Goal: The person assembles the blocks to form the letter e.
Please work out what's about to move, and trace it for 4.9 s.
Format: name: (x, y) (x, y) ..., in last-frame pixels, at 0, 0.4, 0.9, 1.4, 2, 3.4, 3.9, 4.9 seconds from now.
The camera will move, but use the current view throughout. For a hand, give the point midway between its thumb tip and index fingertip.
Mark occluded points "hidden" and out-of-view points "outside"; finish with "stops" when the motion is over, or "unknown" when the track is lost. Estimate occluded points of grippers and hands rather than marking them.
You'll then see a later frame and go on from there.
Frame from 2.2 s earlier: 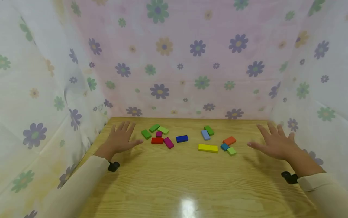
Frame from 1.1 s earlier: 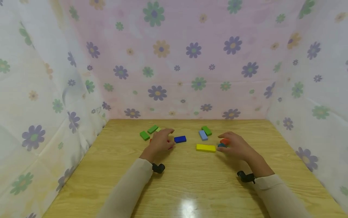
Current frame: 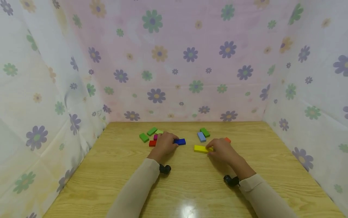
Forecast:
dark blue block: (179, 142) (180, 144) (178, 146) (176, 154) (174, 163) (177, 167) stops
long yellow block: (204, 149) (204, 148) (204, 149) (204, 154) (200, 161) (194, 166) stops
left hand: (182, 143) (182, 144) (180, 148) (177, 155) (177, 165) (178, 168) stops
right hand: (210, 152) (209, 151) (210, 151) (209, 155) (207, 163) (201, 168) stops

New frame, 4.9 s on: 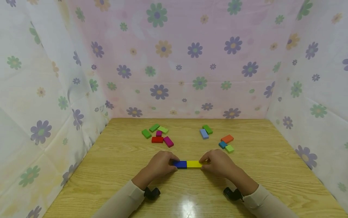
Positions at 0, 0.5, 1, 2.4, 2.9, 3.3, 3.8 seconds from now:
right hand: (204, 166) (204, 167) (205, 168) (208, 136) stops

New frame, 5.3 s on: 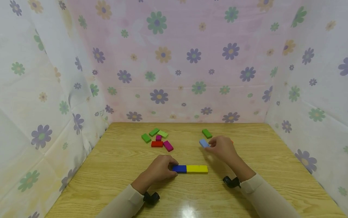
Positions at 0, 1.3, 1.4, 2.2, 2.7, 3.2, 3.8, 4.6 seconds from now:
light blue block: (205, 144) (205, 157) stops
right hand: (210, 147) (210, 161) (210, 161) (210, 162) (208, 161) (209, 164) stops

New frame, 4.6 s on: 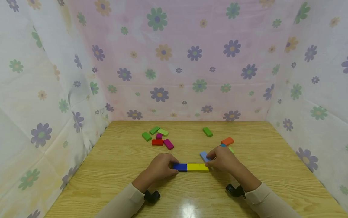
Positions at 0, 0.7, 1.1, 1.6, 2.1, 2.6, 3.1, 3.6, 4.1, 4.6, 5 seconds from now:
right hand: (209, 163) (209, 162) (208, 163) (208, 164) (208, 163) (208, 163) (212, 154) (219, 142) (218, 134) (224, 134) (228, 137)

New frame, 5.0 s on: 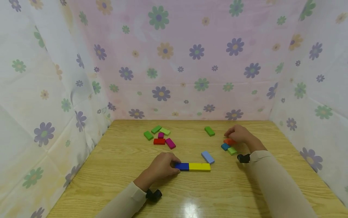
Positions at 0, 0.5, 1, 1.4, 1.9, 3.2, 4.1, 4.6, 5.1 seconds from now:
green block: (210, 131) (210, 131) (210, 131) (208, 131) (205, 132) (200, 145) (197, 147) stops
right hand: (231, 136) (219, 135) (216, 137) (216, 137) (212, 135) (207, 149) (204, 151) stops

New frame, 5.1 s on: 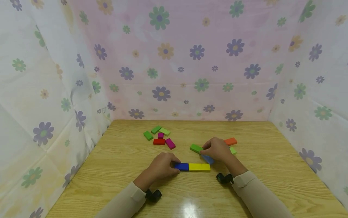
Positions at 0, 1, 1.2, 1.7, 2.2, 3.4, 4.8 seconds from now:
right hand: (204, 152) (204, 152) (204, 152) (205, 152) (204, 152) (213, 140) (239, 139)

